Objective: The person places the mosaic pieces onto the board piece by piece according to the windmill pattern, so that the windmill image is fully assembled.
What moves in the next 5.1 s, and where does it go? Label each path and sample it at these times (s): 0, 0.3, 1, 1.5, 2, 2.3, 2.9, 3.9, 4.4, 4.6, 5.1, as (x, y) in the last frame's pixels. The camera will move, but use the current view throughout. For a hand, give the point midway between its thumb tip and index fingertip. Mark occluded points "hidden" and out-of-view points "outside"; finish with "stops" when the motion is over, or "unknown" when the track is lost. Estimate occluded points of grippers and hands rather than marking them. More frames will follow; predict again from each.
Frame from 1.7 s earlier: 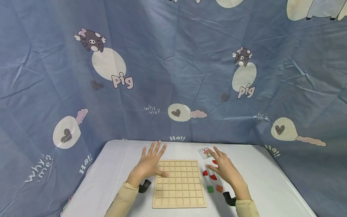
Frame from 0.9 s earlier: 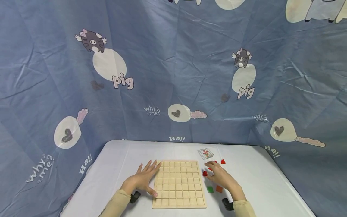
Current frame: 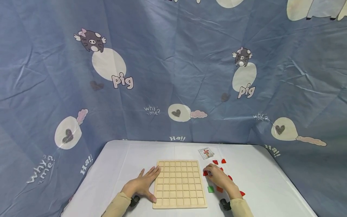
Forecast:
red quarter-circle mosaic piece: (205, 174) (206, 174) (205, 172) (200, 170) (189, 166) (184, 166) (179, 168) stops
right hand: (201, 174) (202, 174) (201, 172) (196, 170) (186, 166) (180, 166) (176, 168) stops

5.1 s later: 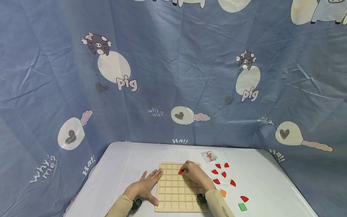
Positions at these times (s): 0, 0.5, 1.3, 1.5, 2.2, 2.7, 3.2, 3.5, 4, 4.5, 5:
right hand: (178, 172) (178, 172) (178, 172) (180, 171) (193, 169) (207, 165) (212, 167) (212, 168) (211, 173) stops

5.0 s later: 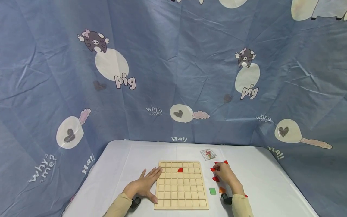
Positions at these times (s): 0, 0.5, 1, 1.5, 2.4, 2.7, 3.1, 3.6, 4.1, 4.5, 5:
red quarter-circle mosaic piece: (213, 169) (213, 170) (213, 170) (213, 169) (204, 166) (198, 167) (187, 170) (181, 173) stops
right hand: (210, 170) (211, 170) (211, 170) (210, 170) (201, 167) (193, 169) (184, 171) (178, 174) stops

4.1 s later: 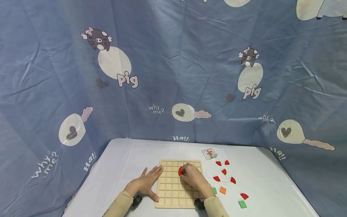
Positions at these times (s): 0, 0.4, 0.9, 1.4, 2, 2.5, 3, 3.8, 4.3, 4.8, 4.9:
right hand: (177, 175) (178, 175) (178, 174) (178, 175) (178, 174) (178, 174) (178, 174) (191, 163) (208, 169) (214, 177) (214, 177)

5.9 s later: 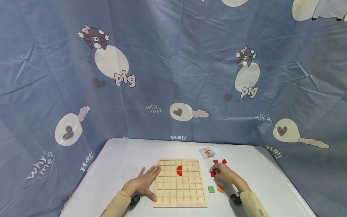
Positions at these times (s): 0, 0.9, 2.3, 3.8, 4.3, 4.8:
red quarter-circle mosaic piece: (213, 174) (214, 172) (214, 172) (195, 168) (187, 172) (186, 174)
right hand: (209, 174) (211, 175) (211, 173) (191, 168) (184, 173) (183, 174)

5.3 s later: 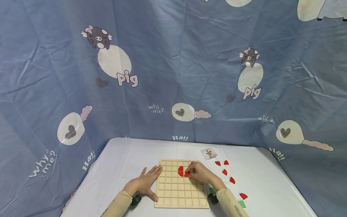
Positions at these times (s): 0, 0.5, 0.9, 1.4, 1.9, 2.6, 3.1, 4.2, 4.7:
right hand: (183, 174) (183, 175) (183, 175) (186, 171) (203, 164) (222, 165) (222, 168) (219, 172) (220, 172)

